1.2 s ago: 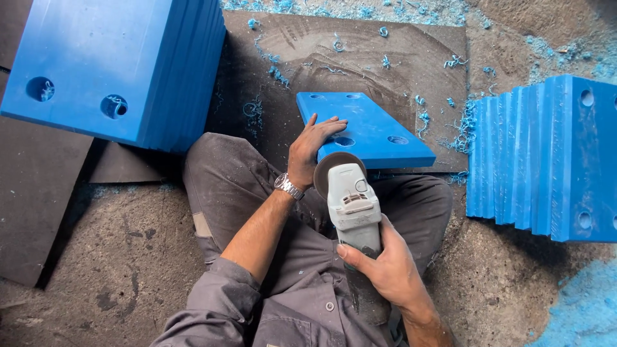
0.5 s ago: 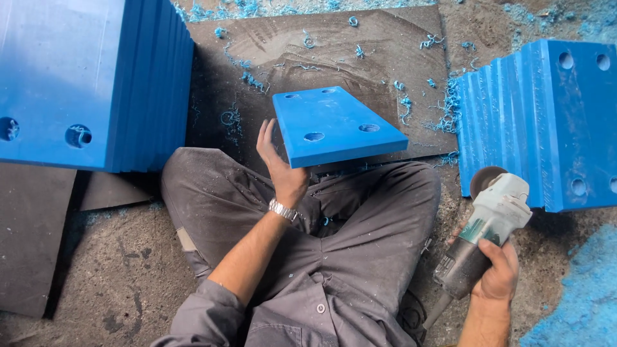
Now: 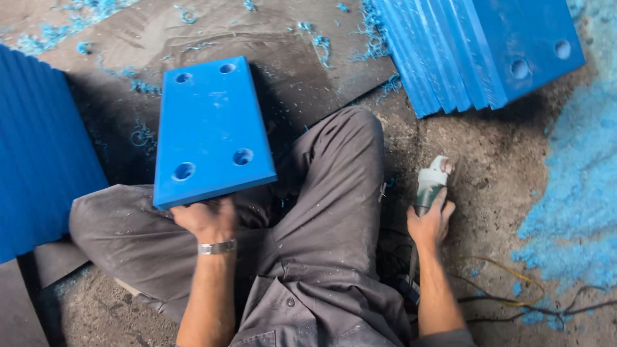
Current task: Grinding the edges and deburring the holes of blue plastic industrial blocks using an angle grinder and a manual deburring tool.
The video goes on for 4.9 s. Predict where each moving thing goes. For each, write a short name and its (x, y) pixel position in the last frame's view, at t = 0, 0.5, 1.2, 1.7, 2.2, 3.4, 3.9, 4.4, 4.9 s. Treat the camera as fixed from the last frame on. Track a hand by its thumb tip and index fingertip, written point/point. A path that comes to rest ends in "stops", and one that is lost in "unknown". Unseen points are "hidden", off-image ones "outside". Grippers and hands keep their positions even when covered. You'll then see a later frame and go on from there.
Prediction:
blue plastic block with four holes: (212, 130) (187, 112) (220, 101) (240, 98) (254, 90) (242, 91) (246, 92) stops
angle grinder: (431, 187) (431, 178) (421, 178) (421, 178) hidden hidden hidden hidden hidden
small manual deburring tool: hidden (268, 131) (268, 131) (260, 155) (241, 127) (239, 123) (206, 93) (220, 107) (215, 93)
left hand: (175, 188)/(187, 174) (176, 151)/(165, 149) (188, 125)/(173, 114) (205, 122)/(163, 112) (237, 142)/(203, 121) (236, 150)/(196, 115) (229, 135)/(212, 116) (229, 136)/(215, 118) (231, 139)/(217, 118)
right hand: (408, 206)/(446, 187) (410, 203)/(430, 182) (276, 150)/(272, 134) (269, 154)/(266, 145) (235, 134)/(230, 120) (225, 122)/(233, 114) (198, 99)/(202, 92) (210, 112)/(223, 109) (206, 95)/(215, 80)

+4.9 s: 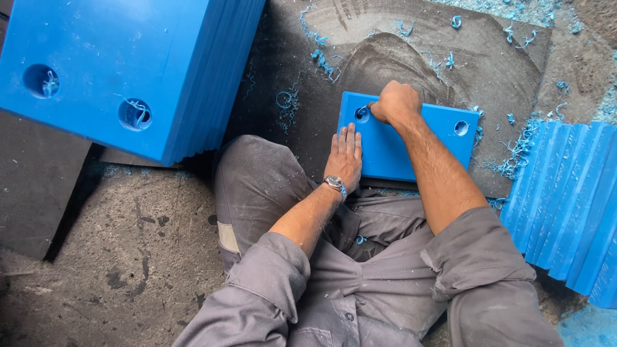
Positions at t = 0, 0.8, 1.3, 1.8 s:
blue plastic block with four holes: (407, 140) (386, 135) (364, 125) (364, 127)
small manual deburring tool: (371, 106) (441, 165) (421, 162) (426, 171)
left hand: (354, 158)/(357, 131) (364, 182)/(376, 148) (356, 170)/(383, 152) (356, 171)/(383, 155)
right hand: (371, 108)/(388, 101) (439, 169)/(445, 171) (417, 165)/(422, 158) (421, 172)/(429, 176)

